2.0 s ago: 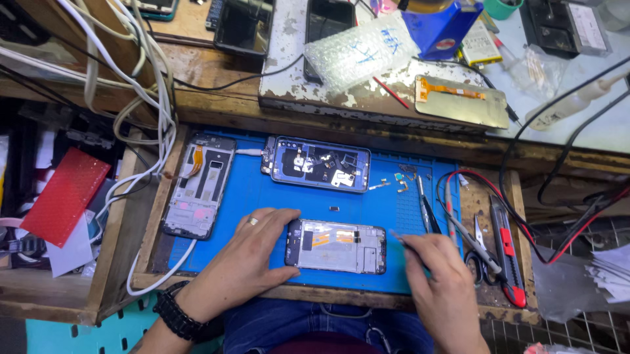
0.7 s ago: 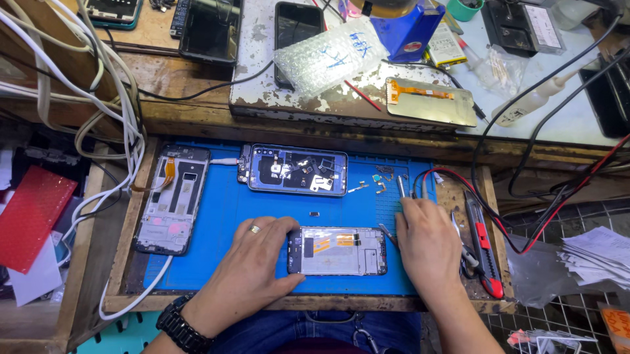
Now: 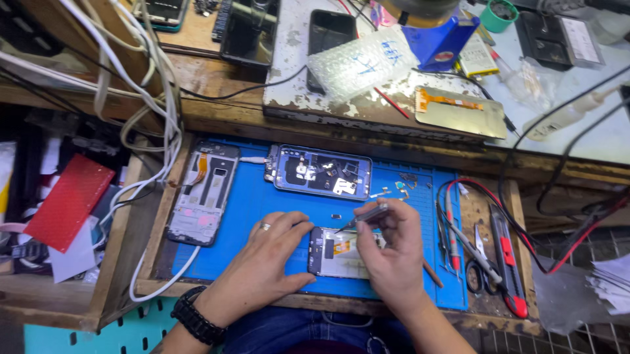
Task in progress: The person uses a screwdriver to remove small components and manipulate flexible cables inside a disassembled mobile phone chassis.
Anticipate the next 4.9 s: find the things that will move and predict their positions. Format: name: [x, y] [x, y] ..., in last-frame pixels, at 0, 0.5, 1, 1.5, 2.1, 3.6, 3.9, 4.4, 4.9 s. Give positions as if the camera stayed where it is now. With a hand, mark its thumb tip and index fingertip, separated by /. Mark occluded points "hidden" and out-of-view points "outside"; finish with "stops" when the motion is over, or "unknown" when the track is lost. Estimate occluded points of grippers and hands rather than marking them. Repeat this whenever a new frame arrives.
pointed metal tweezer-like tool: [362, 218] [339, 217] [324, 221] [332, 216] [340, 216] hidden hidden [395, 209] [384, 210]
left hand: [310, 281]/[310, 226] [310, 280]/[312, 227] [311, 279]/[312, 227] [313, 279]/[312, 227] [310, 279]/[311, 225] [314, 228]/[312, 219] [315, 230]/[314, 221] [338, 224]/[333, 215] [340, 222]/[335, 219]
right hand: [359, 227]/[380, 197] [338, 229]/[354, 198] [327, 231]/[324, 207] [333, 227]/[335, 204] [333, 226]/[340, 201] [334, 230]/[339, 203] [340, 234]/[343, 204] [397, 211]/[425, 184] [379, 208]/[400, 187]

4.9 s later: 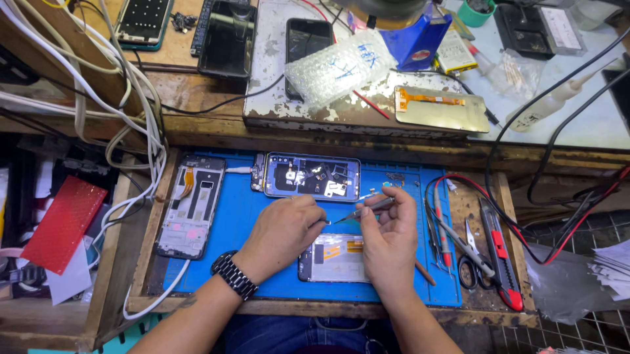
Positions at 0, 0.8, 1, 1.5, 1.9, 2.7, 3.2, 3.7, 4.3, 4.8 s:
pointed metal tweezer-like tool: [364, 211] [361, 210] [363, 210] [360, 251] [360, 253] [350, 221] [357, 246] [348, 207] [350, 205] [349, 202]
left hand: [323, 226]/[319, 223] [325, 227]/[321, 226] [326, 228]/[323, 222] [328, 224]/[330, 219] [329, 227]/[333, 217] [326, 226]/[322, 218] [324, 222]/[324, 212] [325, 223]/[322, 225] [320, 220]/[321, 226] [315, 209]/[318, 214]
right hand: [362, 209]/[381, 186] [361, 211]/[379, 189] [360, 210]/[378, 189] [347, 215]/[337, 211] [344, 220]/[333, 223] [338, 223]/[333, 220] [347, 219]/[342, 218] [338, 222]/[335, 224] [331, 228]/[330, 215] [334, 219]/[335, 213]

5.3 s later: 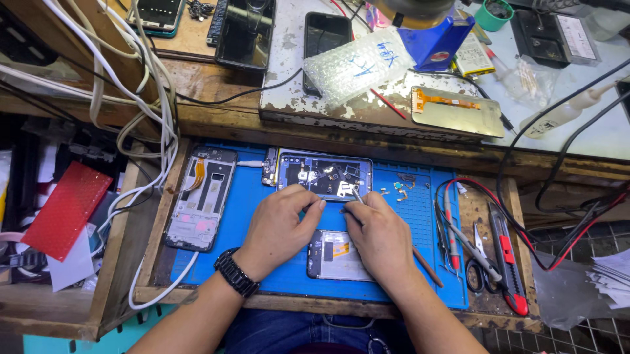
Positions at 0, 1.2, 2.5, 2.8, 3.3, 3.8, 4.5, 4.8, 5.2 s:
pointed metal tweezer-like tool: [358, 199] [345, 222] [355, 224] [368, 221] [358, 222] [336, 224] [321, 221] stops
left hand: [323, 203]/[319, 206] [311, 257]/[313, 233] [325, 237]/[319, 233] [320, 196]/[320, 193] [309, 252]/[303, 220] [312, 285]/[304, 225] stops
right hand: [346, 216]/[348, 209] [338, 230]/[355, 203] [346, 232]/[373, 205] [363, 227]/[395, 203] [351, 230]/[380, 204] [329, 231]/[344, 206] [323, 222]/[319, 196] [322, 228]/[318, 199] [325, 229]/[319, 203]

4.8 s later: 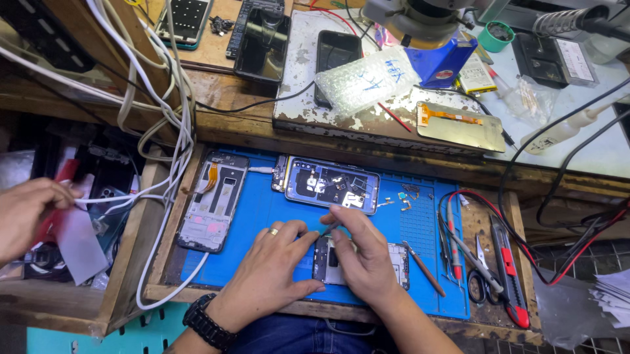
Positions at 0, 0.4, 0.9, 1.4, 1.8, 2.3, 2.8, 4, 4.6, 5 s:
pointed metal tweezer-like tool: [333, 225] [333, 227] [339, 229] [338, 230] [338, 230] [341, 228] [343, 229] [347, 229] stops
left hand: [321, 290]/[315, 234] [322, 292]/[317, 235] [318, 250]/[319, 236] [325, 244]/[322, 233] [325, 247]/[325, 234] [324, 243]/[322, 234] [323, 244]/[323, 238] [323, 240]/[319, 235] [321, 238]/[318, 233] [326, 245]/[321, 237]
right hand: [334, 234]/[331, 207] [336, 236]/[331, 210] [339, 230]/[337, 205] [334, 238]/[329, 216] [339, 237]/[335, 209] [340, 234]/[339, 208] [342, 242]/[342, 214] [346, 236]/[354, 206] [346, 235]/[353, 206] [348, 240]/[358, 211]

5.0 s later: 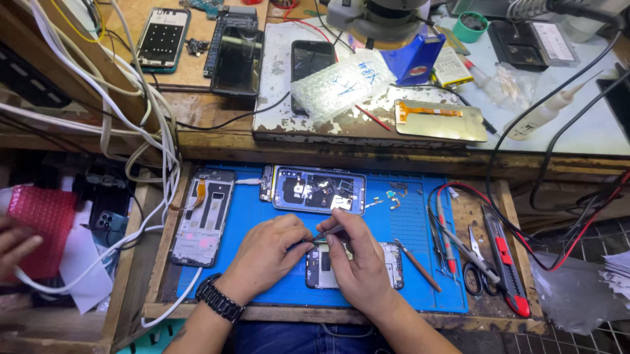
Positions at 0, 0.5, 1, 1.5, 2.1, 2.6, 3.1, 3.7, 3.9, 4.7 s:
silver phone chassis with orange tape strips: [353, 266] [353, 266] [353, 266] [344, 263] [344, 256] [343, 253] [344, 253] stops
pointed metal tweezer-like tool: [331, 231] [358, 221] [339, 226] [325, 235] [317, 235] [312, 235] stops
left hand: [311, 249]/[306, 241] [314, 211]/[313, 205] [307, 251]/[305, 230] [312, 290]/[309, 237] [313, 279]/[304, 241] [310, 279]/[306, 234] [311, 277]/[307, 229] [311, 278]/[306, 228] [311, 276]/[307, 227] [294, 241]/[300, 233]
right hand: [331, 241]/[335, 212] [356, 229]/[373, 198] [333, 239]/[349, 203] [319, 246]/[324, 215] [314, 247]/[317, 224] [310, 245]/[314, 224] [306, 241]/[310, 220] [311, 244]/[313, 220] [314, 247]/[309, 226] [317, 246]/[308, 220]

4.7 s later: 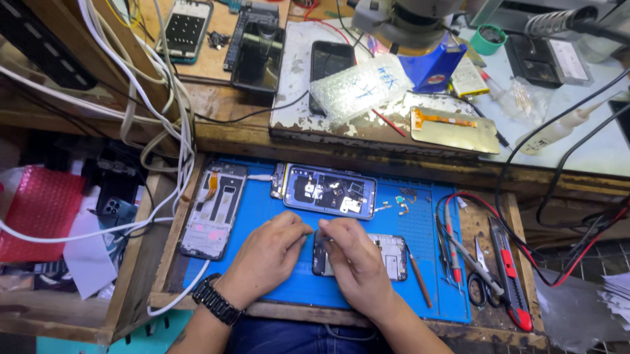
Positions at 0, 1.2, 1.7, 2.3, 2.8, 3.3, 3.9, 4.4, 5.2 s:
silver phone chassis with orange tape strips: [359, 256] [359, 256] [359, 256] [356, 253] [353, 254] [343, 259] [344, 261] [350, 261] [350, 256]
pointed metal tweezer-like tool: [322, 234] [332, 239] [362, 229] [342, 233] [340, 234] [333, 239] [331, 240] [332, 239] [327, 240]
left hand: [303, 241]/[309, 233] [310, 258]/[310, 245] [318, 213]/[318, 209] [322, 278]/[317, 226] [320, 281]/[316, 229] [316, 283]/[312, 235] [316, 284]/[310, 238] [319, 282]/[316, 234] [316, 280]/[314, 230]
right hand: [327, 247]/[321, 221] [335, 248]/[343, 218] [361, 237]/[383, 208] [338, 244]/[351, 214] [338, 242]/[346, 215] [333, 244]/[333, 222] [334, 244]/[331, 218] [338, 245]/[336, 218] [329, 246]/[327, 216]

